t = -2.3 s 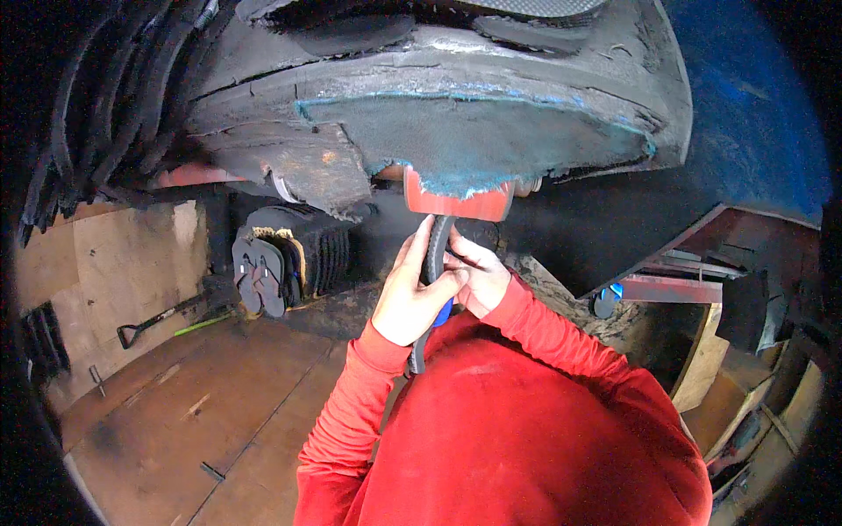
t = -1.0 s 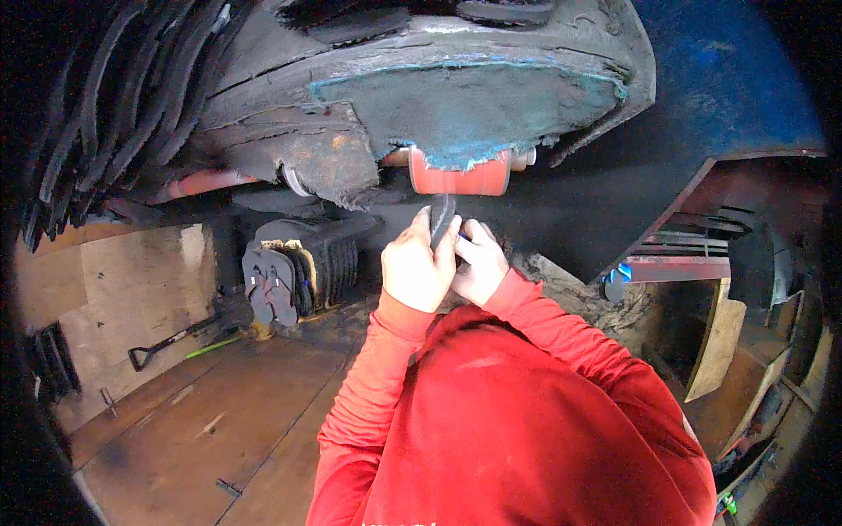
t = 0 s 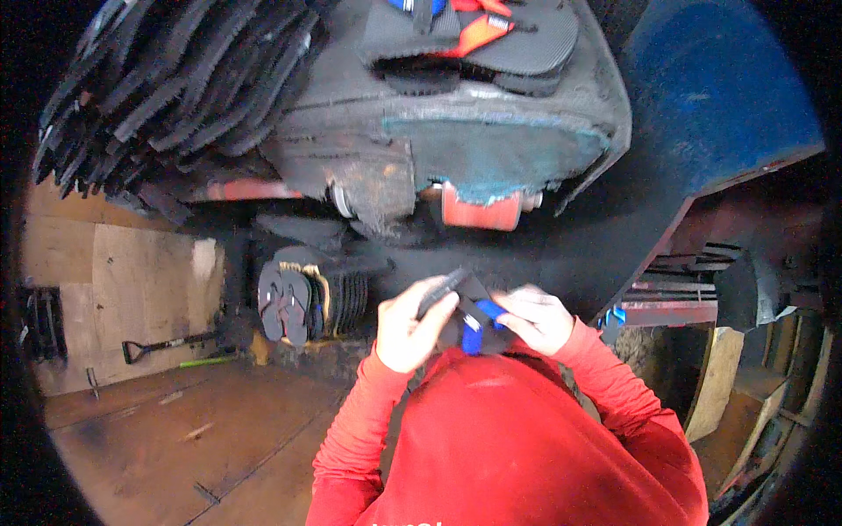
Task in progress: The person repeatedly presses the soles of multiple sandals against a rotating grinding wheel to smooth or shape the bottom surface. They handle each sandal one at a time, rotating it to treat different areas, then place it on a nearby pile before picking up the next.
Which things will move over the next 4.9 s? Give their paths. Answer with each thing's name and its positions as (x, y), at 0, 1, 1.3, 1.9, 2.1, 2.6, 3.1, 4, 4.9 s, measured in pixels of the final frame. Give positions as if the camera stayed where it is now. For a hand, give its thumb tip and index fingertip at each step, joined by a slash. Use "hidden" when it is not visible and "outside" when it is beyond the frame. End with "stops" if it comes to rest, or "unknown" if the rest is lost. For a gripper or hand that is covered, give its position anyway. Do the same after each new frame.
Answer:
black flip-flop with blue straps: (470, 316) (442, 16) (418, 19) (418, 19) (418, 19) (418, 19) (418, 19) hidden hidden
black flip-flop with dark brown straps: (295, 306) (295, 306) (295, 306) (330, 320) (412, 322) (463, 274) (464, 253) (465, 252) (449, 271)
left hand: (452, 299)/(449, 276) (321, 340)/(334, 334) (315, 347)/(325, 345) (338, 325)/(346, 320) (427, 358)/(430, 346) (476, 271)/(469, 254) (474, 237)/(459, 247) (476, 249)/(463, 243) (448, 289)/(434, 258)
right hand: (497, 327)/(493, 296) (544, 63)/(519, 35) (555, 45)/(532, 10) (437, 315)/(426, 293) (419, 304)/(420, 281) (454, 310)/(472, 257) (457, 289)/(460, 250) (458, 292)/(454, 258) (459, 244)/(446, 239)

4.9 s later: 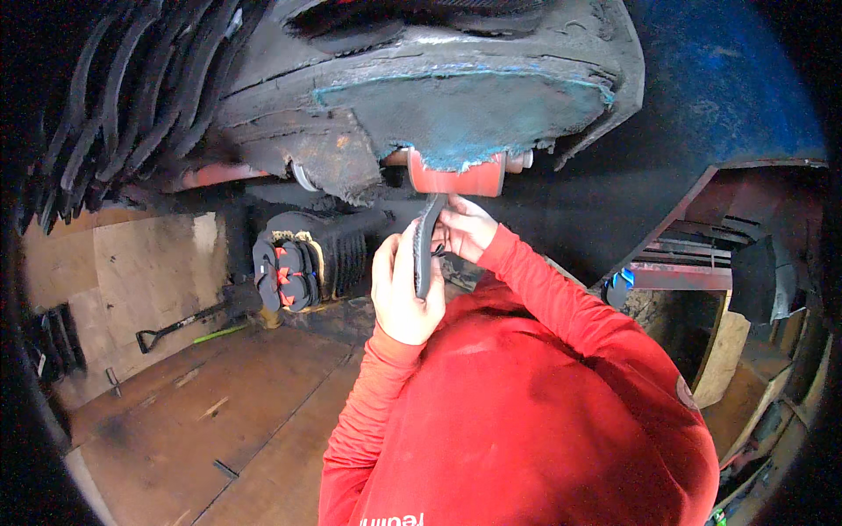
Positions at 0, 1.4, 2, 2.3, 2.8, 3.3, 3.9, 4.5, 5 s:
black flip-flop with dark brown straps: (428, 243) (442, 258) (447, 225) (457, 218) (451, 225) (451, 222) (448, 230) (456, 216) (441, 246)
left hand: (429, 262)/(410, 229) (431, 306)/(417, 269) (456, 225)/(440, 217) (474, 207)/(454, 207) (463, 216)/(442, 204) (464, 208)/(450, 201) (448, 244)/(437, 217) (457, 212)/(446, 204) (430, 277)/(419, 254)
right hand: (446, 205)/(431, 200) (463, 232)/(455, 199) (441, 282)/(437, 236) (459, 256)/(448, 220) (445, 257)/(442, 224) (456, 256)/(451, 228) (491, 219)/(479, 214) (473, 206)/(457, 216) (457, 231)/(440, 222)

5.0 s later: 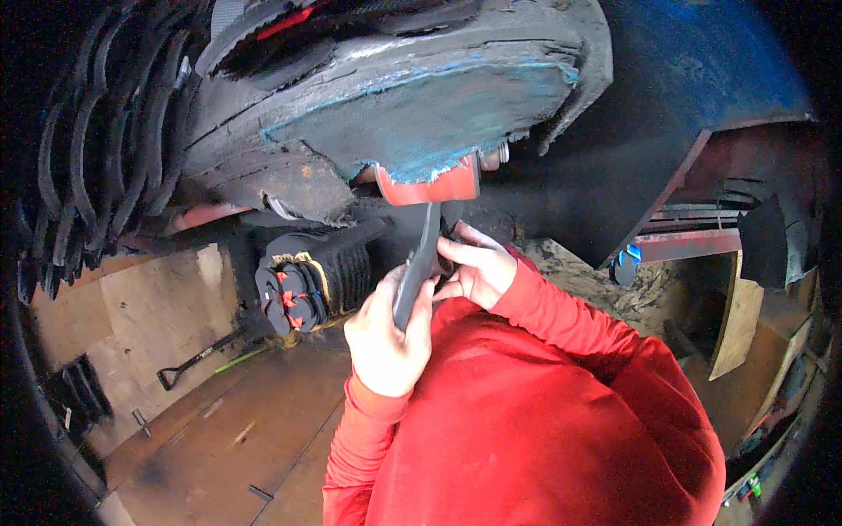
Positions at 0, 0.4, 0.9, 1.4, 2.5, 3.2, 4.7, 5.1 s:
black flip-flop with dark brown straps: (424, 260) (438, 268) (454, 253) (442, 238) (456, 227) outside outside outside
black flip-flop with dark brown straps: (271, 299) (271, 299) (271, 299) (271, 299) (271, 299) (271, 299) (284, 289) (374, 309)
left hand: (420, 291)/(405, 270) (440, 299)/(423, 261) (463, 221)/(455, 203) (434, 223)/(421, 215) (446, 243)/(436, 215) (356, 323)/(362, 294) (287, 311)/(297, 316) (385, 339)/(384, 323)
right hand: (444, 238)/(427, 229) (441, 283)/(456, 211) (452, 257)/(441, 209) (447, 301)/(429, 238) (477, 273)/(449, 240) unknown

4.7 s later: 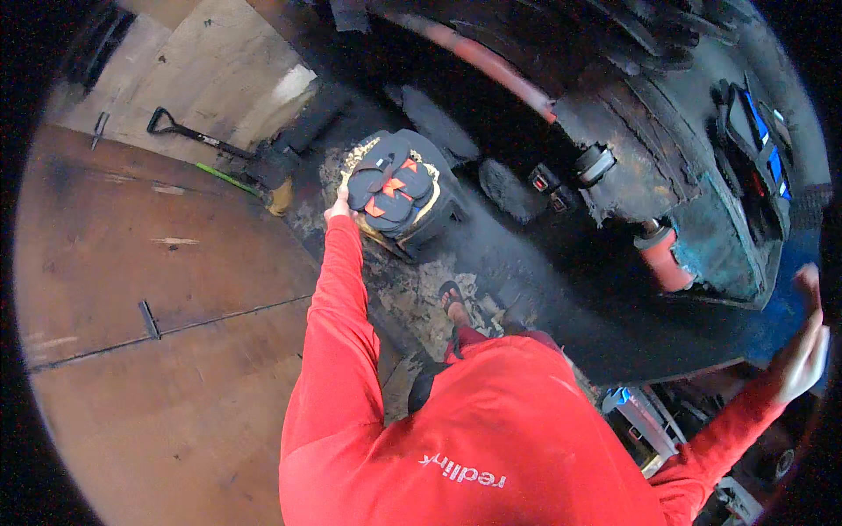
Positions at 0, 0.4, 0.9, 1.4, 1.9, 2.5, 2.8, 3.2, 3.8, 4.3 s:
black flip-flop with dark brown straps: (370, 172) (509, 280) (601, 305) (616, 278) (624, 278) (622, 278) (625, 276) (647, 301) (613, 289) (596, 266)
left hand: (347, 190)/(347, 203) (459, 304)/(460, 290) (588, 290)/(575, 278) (624, 276)/(603, 263) (622, 281)/(615, 262) (617, 285)/(627, 258) (618, 281)/(622, 260) (628, 312)/(646, 281) (593, 305)/(582, 271) (599, 260)/(579, 248)
right hand: (788, 331)/(784, 293) (515, 273)/(513, 257) (558, 315)/(583, 290) (573, 294)/(593, 273) (582, 290)/(596, 271) (605, 265)/(596, 248) (613, 267)/(601, 255) (620, 283)/(613, 262) (570, 305)/(600, 267) (566, 278)/(575, 248)

